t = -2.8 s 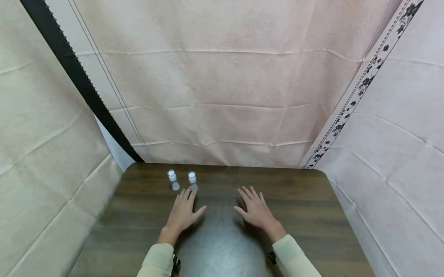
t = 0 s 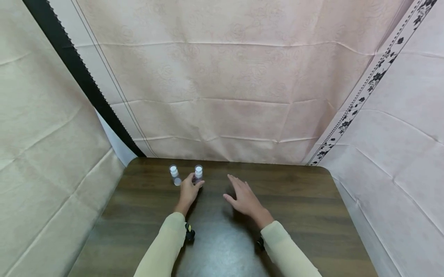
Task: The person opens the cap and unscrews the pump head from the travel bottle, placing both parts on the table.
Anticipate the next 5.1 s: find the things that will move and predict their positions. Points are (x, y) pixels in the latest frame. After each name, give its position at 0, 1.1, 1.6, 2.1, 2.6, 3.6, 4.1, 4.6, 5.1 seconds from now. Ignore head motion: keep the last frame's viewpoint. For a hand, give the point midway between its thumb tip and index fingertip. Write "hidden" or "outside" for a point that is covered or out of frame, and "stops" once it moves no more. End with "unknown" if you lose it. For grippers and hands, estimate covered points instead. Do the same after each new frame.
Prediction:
clear travel bottle: (198, 179) (216, 182) (222, 183) (227, 184) (231, 186) (236, 187) stops
clear plastic cap: (198, 168) (225, 175) (235, 177) (241, 180) (245, 185) (250, 187) stops
white pump head: (198, 171) (223, 177) (232, 178) (237, 181) (242, 185) (246, 188) stops
left hand: (199, 178) (219, 181) (225, 184) (229, 184) (233, 186) (235, 187) stops
right hand: (224, 184) (243, 178) (247, 177) (245, 177) (242, 180) (245, 185) stops

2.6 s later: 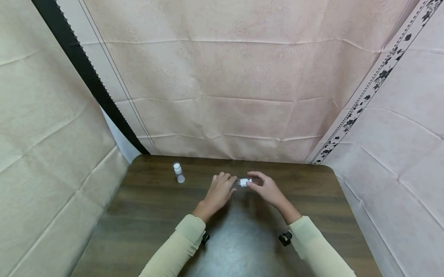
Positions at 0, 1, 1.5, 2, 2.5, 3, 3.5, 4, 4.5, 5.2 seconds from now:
clear plastic cap: (248, 182) (253, 185) (253, 187) (253, 186) (253, 188) (254, 189) (254, 189) (256, 186) (258, 185) (260, 183)
white pump head: (245, 182) (249, 186) (250, 187) (249, 186) (250, 188) (250, 189) (250, 190) (246, 187) (244, 185) (241, 184)
right hand: (245, 178) (248, 182) (248, 184) (247, 184) (247, 185) (247, 186) (248, 187) (251, 185) (254, 184) (257, 181)

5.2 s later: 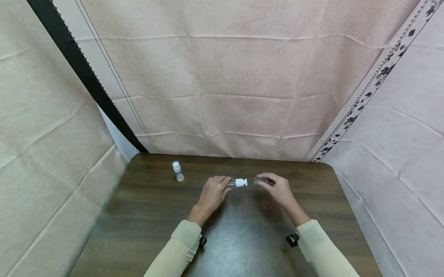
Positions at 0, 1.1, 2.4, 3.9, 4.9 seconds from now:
clear plastic cap: (260, 181) (257, 180) stops

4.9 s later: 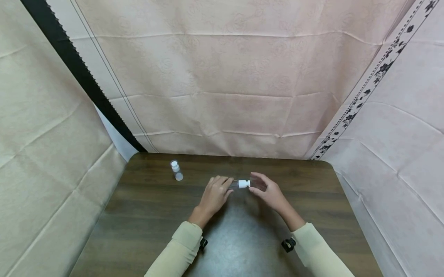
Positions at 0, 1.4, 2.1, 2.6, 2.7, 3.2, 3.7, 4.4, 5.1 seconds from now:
clear travel bottle: (232, 185) (240, 189) stops
white pump head: (244, 184) (251, 189) stops
left hand: (232, 185) (240, 188) stops
right hand: (248, 181) (248, 187) stops

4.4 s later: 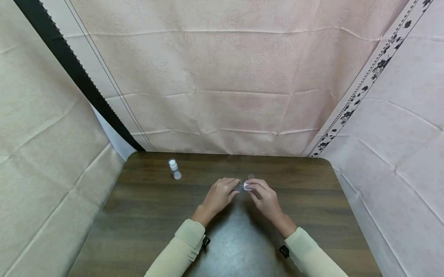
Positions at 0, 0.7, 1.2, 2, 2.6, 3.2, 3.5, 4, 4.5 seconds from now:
right hand: (245, 190) (245, 188) (252, 183) (248, 183) (247, 186) (247, 186) (246, 186) stops

